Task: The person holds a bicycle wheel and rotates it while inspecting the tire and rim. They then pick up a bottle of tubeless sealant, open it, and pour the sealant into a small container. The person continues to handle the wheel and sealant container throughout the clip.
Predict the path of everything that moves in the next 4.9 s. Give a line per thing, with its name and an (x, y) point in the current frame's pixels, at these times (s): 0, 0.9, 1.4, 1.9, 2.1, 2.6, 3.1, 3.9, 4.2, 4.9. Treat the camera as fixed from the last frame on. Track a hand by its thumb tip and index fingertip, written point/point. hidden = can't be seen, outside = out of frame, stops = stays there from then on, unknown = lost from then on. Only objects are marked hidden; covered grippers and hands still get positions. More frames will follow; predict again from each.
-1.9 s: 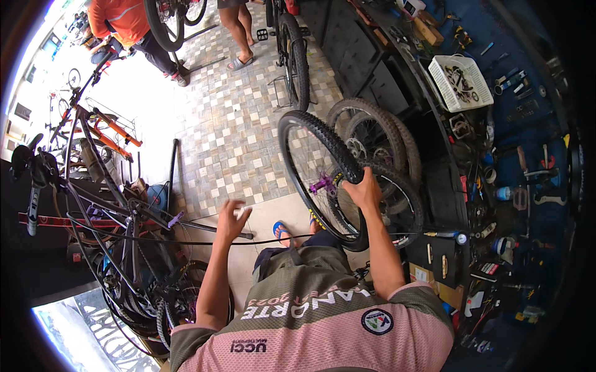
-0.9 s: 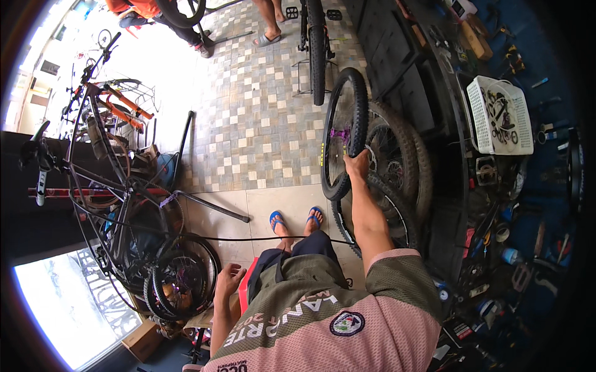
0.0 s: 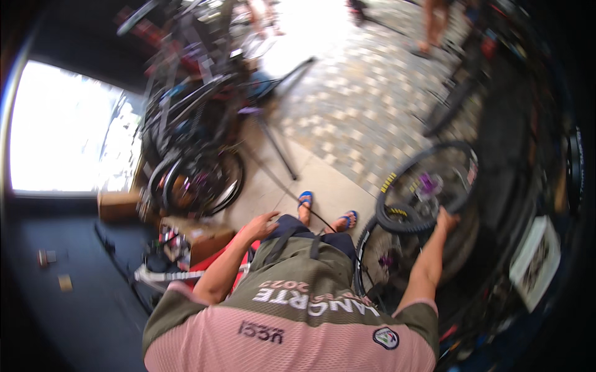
black tubeless sealant bottle: outside outside outside outside outside outside outside outside (379, 362) (403, 341)
left hand: (279, 225)/(278, 213) (255, 227)/(254, 224) (208, 196)/(206, 194) (215, 182)/(212, 183) (253, 199)/(252, 197) (321, 210)/(328, 202) (351, 275)/(361, 267) (381, 360)/(413, 365) (367, 370)/(390, 371) (393, 357)/(418, 347)
right hand: (441, 204)/(456, 213) (414, 209)/(435, 202) (364, 243)/(382, 230) (335, 248)/(351, 240) (317, 242)/(336, 238) (337, 320)/(347, 324) outside outside outside outside

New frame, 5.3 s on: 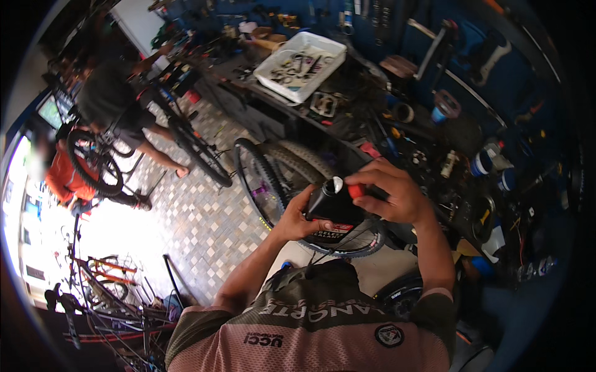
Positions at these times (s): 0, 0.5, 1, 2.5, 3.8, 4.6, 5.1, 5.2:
black tubeless sealant bottle: (333, 212) (226, 250) (204, 244) (249, 203) (234, 222) (233, 217) (228, 225) (228, 229)
red bottle cap: (356, 191) (193, 240) hidden (229, 152) (211, 176) (211, 174) (210, 185) (193, 201)
left hand: (334, 228)/(327, 193) (243, 258)/(233, 228) (226, 253)/(211, 232) (198, 260)/(208, 257) (208, 260)/(215, 260) (207, 254)/(212, 253) stops
right hand: (360, 206)/(353, 183) (221, 244)/(210, 228) (203, 242)/(204, 211) (262, 171)/(259, 166) (242, 201)/(245, 184) (239, 196)/(248, 185) (233, 202)/(244, 187) (231, 209)/(242, 191)

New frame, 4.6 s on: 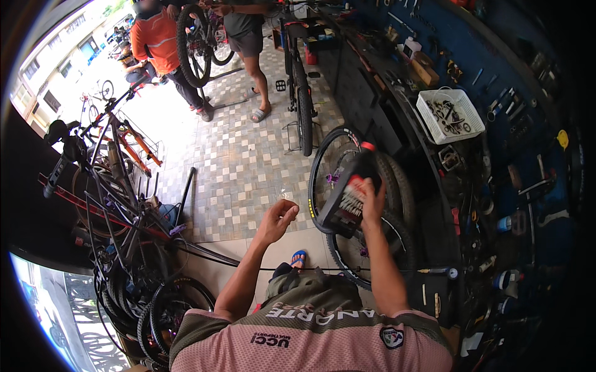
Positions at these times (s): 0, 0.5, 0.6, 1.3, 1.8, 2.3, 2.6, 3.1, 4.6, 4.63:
black tubeless sealant bottle: (349, 193) (340, 197) (338, 201) (349, 205) (367, 214) (391, 215) (396, 231) (420, 260) (461, 285) (462, 285)
red bottle cap: (368, 147) (362, 156) (335, 156) (358, 162) (383, 167) (415, 206) (423, 228) (449, 266) (470, 310) (470, 310)
left hand: (296, 207)/(295, 209) (298, 205)/(298, 207) (297, 205)/(297, 207) (309, 191)/(308, 190) (364, 201)/(361, 174) (394, 231)/(395, 200) (399, 252)/(404, 223) (414, 282)/(429, 256) (453, 294)/(478, 261) (452, 294)/(480, 263)
right hand: (366, 181)/(370, 176) (358, 182)/(367, 175) (353, 186)/(364, 177) (363, 195)/(374, 188) (373, 208)/(391, 195) (401, 209)/(418, 217) (410, 227)/(420, 232) (437, 269)/(445, 266) (453, 295)/(460, 280) (453, 296)/(461, 281)

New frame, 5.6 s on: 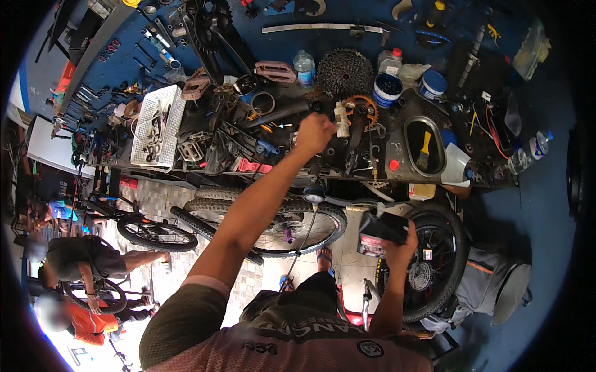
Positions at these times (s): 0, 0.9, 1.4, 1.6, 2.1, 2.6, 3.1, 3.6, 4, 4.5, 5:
black tubeless sealant bottle: (382, 232) (348, 215) (176, 294) (161, 322) (154, 342) (156, 344) (158, 345) (156, 348) stops
small stained translucent bottle: (342, 120) (227, 214) (172, 331) (169, 349) (165, 361) (167, 364) stops
left hand: (337, 127)/(326, 129) (243, 216)/(232, 204) (180, 327)/(169, 323) (177, 345)/(166, 341) (176, 356)/(161, 353) (177, 359)/(163, 355) stops
right hand: (375, 241)/(395, 221) (352, 232)/(374, 186) (177, 305)/(170, 272) (162, 330)/(153, 305) (158, 351)/(145, 329) (162, 353)/(145, 330) (166, 354)/(145, 331) (164, 355)/(142, 334) (163, 356)/(140, 337) stops

